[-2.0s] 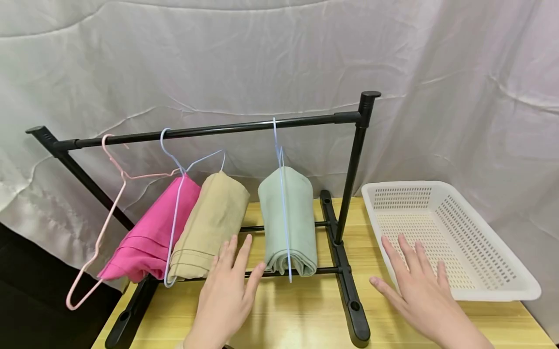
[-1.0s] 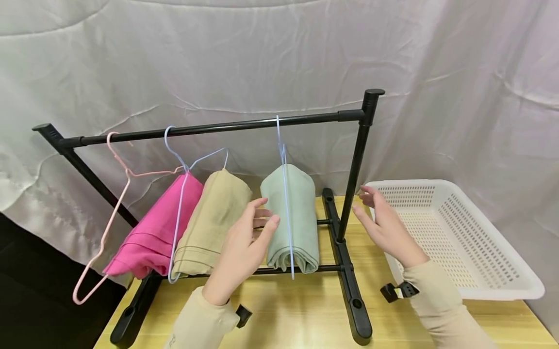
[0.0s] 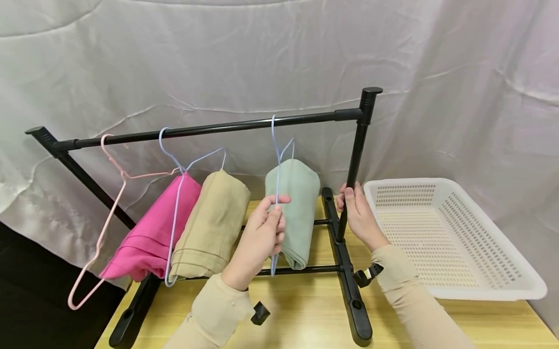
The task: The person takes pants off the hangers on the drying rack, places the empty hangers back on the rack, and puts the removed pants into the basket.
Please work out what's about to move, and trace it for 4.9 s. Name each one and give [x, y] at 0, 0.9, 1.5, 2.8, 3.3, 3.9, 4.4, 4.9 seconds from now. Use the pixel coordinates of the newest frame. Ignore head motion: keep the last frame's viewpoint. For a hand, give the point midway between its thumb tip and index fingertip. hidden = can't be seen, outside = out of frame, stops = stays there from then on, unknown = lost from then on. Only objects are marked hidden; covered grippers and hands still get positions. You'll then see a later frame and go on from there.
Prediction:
mint green pants: [295, 208] [297, 208] [297, 209] [289, 249] [288, 256] [289, 260] [297, 261] [302, 263]
light blue wire hanger: [279, 180] [277, 177] [275, 173] [270, 212] [269, 218] [268, 220] stops
left hand: [287, 202] [276, 200] [270, 202] [260, 242] [257, 250] [257, 256] stops
right hand: [345, 191] [344, 191] [344, 191] [345, 191] [354, 221] [316, 245] [315, 244] [318, 237]

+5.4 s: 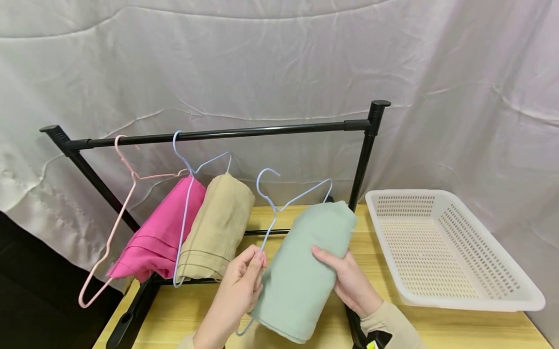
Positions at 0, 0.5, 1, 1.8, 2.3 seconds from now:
mint green pants: [305, 269] [303, 267] [308, 262] [320, 257] [323, 258]
right hand: [316, 242] [312, 240] [318, 238] [334, 233] [338, 236]

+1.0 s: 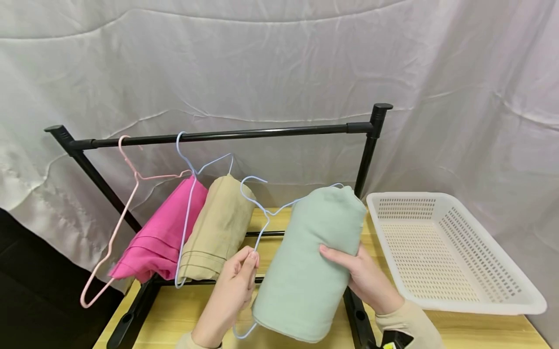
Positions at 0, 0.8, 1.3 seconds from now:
mint green pants: [310, 264] [322, 258] [325, 259]
right hand: [320, 240] [336, 235] [340, 238]

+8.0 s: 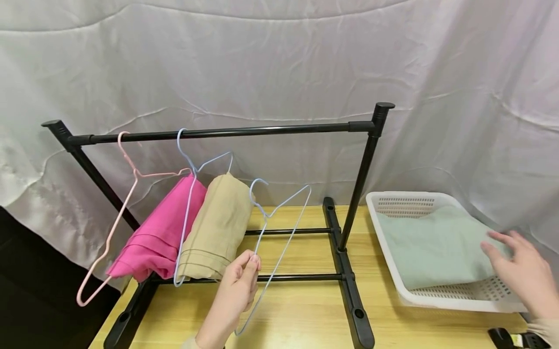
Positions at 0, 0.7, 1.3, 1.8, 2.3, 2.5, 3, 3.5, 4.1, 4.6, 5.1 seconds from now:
light blue wire hanger: [271, 238] [273, 235] [275, 223] [277, 215] [280, 203] [282, 198] [286, 183] [301, 171] [308, 179] [312, 182] [318, 188]
left hand: [261, 263] [265, 260] [268, 247] [270, 240] [274, 230] [276, 224] [283, 209] [301, 195] [310, 197] [314, 204] [315, 206]
right hand: [488, 236] [450, 255] [435, 238] [413, 222] [382, 203] [369, 194] [353, 187] stops

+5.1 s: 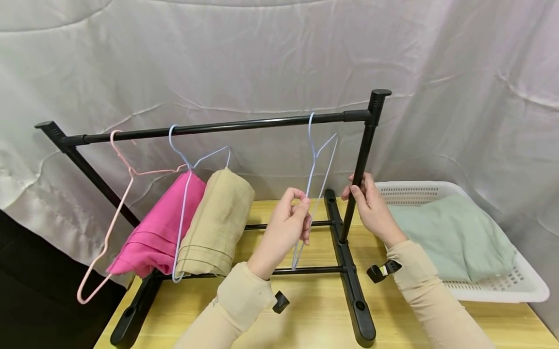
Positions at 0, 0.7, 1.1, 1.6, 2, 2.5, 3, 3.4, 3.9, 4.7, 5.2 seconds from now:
left hand: [312, 200] [309, 205] [305, 208] [291, 215] [260, 206] [208, 192] [187, 198] [189, 208] [189, 216] [182, 215] [187, 209]

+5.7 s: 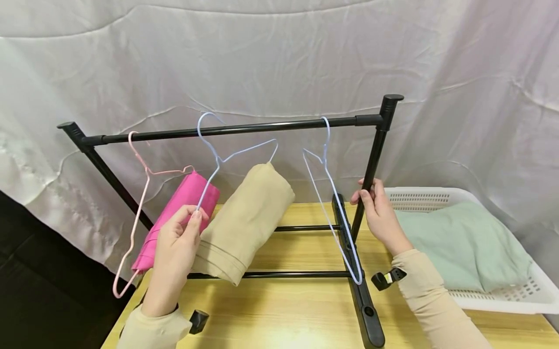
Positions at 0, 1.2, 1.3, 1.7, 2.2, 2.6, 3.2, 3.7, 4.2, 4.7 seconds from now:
khaki pants: [244, 223] [262, 251] [263, 252] [270, 255] [280, 258] stops
light blue wire hanger: [218, 180] [245, 208] [247, 209] [253, 213] [264, 216] [269, 217] [264, 217] [256, 220] [250, 222] [250, 225]
left hand: [206, 214] [230, 242] [231, 244] [237, 249] [249, 255] [256, 258] [254, 257] [247, 259] [242, 257] [242, 259]
right hand: [362, 186] [363, 196] [364, 202] [356, 230] [319, 253] [303, 254] [300, 248] [295, 238] [297, 233] [300, 232]

